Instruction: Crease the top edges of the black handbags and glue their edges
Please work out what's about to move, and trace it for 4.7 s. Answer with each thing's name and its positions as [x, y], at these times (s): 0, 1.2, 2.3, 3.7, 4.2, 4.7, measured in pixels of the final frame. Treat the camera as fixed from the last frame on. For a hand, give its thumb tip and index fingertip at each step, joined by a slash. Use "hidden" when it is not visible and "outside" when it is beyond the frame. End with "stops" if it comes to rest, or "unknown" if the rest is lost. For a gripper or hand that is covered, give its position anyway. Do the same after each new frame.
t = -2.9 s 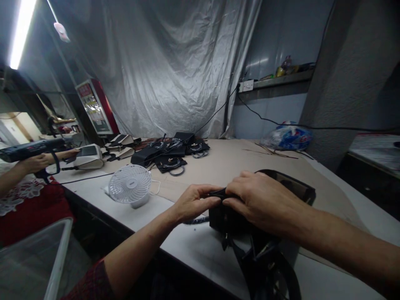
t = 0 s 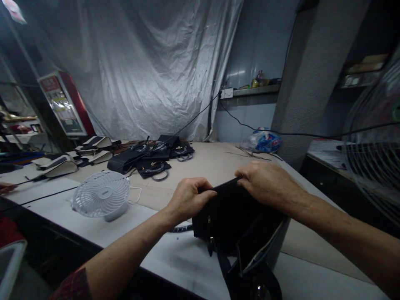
black handbag: [241, 229] [239, 229] [238, 227] [239, 218] [239, 218] [242, 218]
left hand: [214, 194]/[214, 196] [230, 188]/[230, 190] [245, 186]/[240, 182] [234, 180]/[236, 180] [237, 179]/[236, 179] [232, 176]/[230, 176]
right hand: [242, 180]/[238, 180] [255, 180]/[252, 177] [252, 176]/[250, 179] [286, 242]/[291, 210] [277, 225]/[281, 211] [291, 196]/[290, 190]

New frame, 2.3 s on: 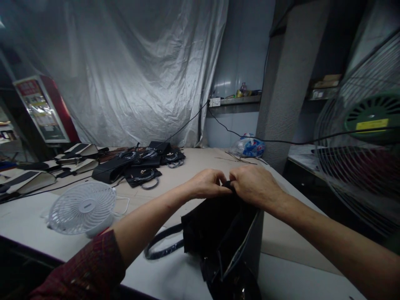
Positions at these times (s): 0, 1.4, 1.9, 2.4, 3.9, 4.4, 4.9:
black handbag: [225, 233] [225, 224] [225, 224] [229, 223] [225, 224] [224, 225] [221, 224]
left hand: [230, 192]/[226, 188] [220, 186]/[222, 186] [223, 185]/[222, 185] [218, 182]/[217, 182] [218, 178]/[215, 179] [217, 177]/[214, 179] [215, 176]/[213, 180]
right hand: [236, 182]/[235, 185] [266, 245]/[270, 212] [257, 228]/[262, 214] [270, 199]/[270, 194] [252, 184]/[250, 187] [237, 181]/[236, 184] [223, 178]/[219, 180]

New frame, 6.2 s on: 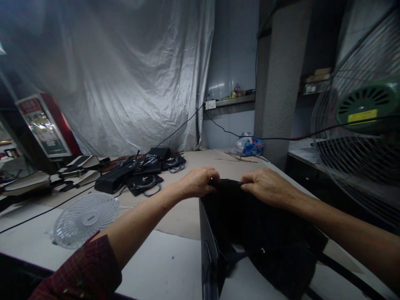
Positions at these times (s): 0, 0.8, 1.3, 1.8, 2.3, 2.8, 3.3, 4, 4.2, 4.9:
right hand: [246, 187]/[246, 192] [245, 186]/[246, 192] [244, 186]/[246, 192] [246, 186]/[247, 192] [245, 186]/[246, 191] [245, 185]/[246, 191] [244, 186]/[246, 192] [232, 183]/[231, 185] [232, 183]/[231, 186] [225, 181]/[224, 183]

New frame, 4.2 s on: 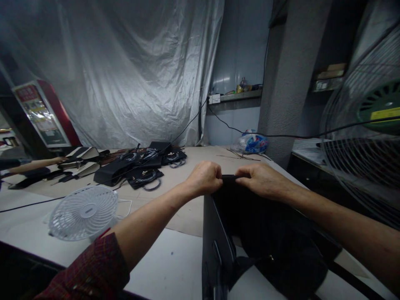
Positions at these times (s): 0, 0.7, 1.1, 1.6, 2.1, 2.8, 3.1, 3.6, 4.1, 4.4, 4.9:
black handbag: [262, 233] [261, 234] [249, 231] [241, 230] [242, 230] [242, 231] [243, 232] [244, 232] [237, 231] [238, 231] [246, 233]
left hand: [217, 181]/[220, 183] [219, 180]/[222, 182] [211, 189]/[209, 177] [209, 182]/[211, 179] [209, 180]/[211, 180] [209, 180]/[212, 182] [211, 181]/[212, 181] [208, 178]/[210, 180] [206, 191]/[210, 184] [205, 190]/[211, 185] [214, 182]/[210, 184]
right hand: [238, 180]/[237, 184] [231, 179]/[229, 180] [231, 179]/[232, 181] [232, 180]/[232, 183] [233, 180]/[230, 181] [222, 180]/[223, 181] [222, 180]/[223, 181] [221, 180]/[223, 182] [217, 179]/[217, 182] [217, 179]/[215, 182] [226, 182]/[224, 186]

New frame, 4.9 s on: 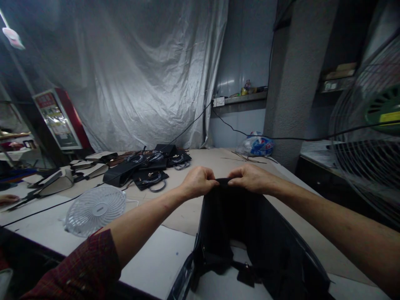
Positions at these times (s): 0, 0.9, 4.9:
black handbag: [250, 235] [246, 234] [266, 236]
left hand: [218, 184]/[214, 186] [225, 191]/[224, 188] [213, 219]/[209, 194]
right hand: [230, 184]/[228, 188] [236, 186]/[233, 188] [293, 198]/[282, 190]

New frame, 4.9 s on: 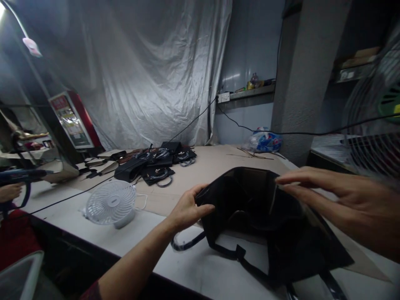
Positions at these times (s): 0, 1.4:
left hand: [216, 209]/[212, 188] [212, 196]/[216, 195]
right hand: [290, 189]/[282, 182] [236, 173]/[233, 171]

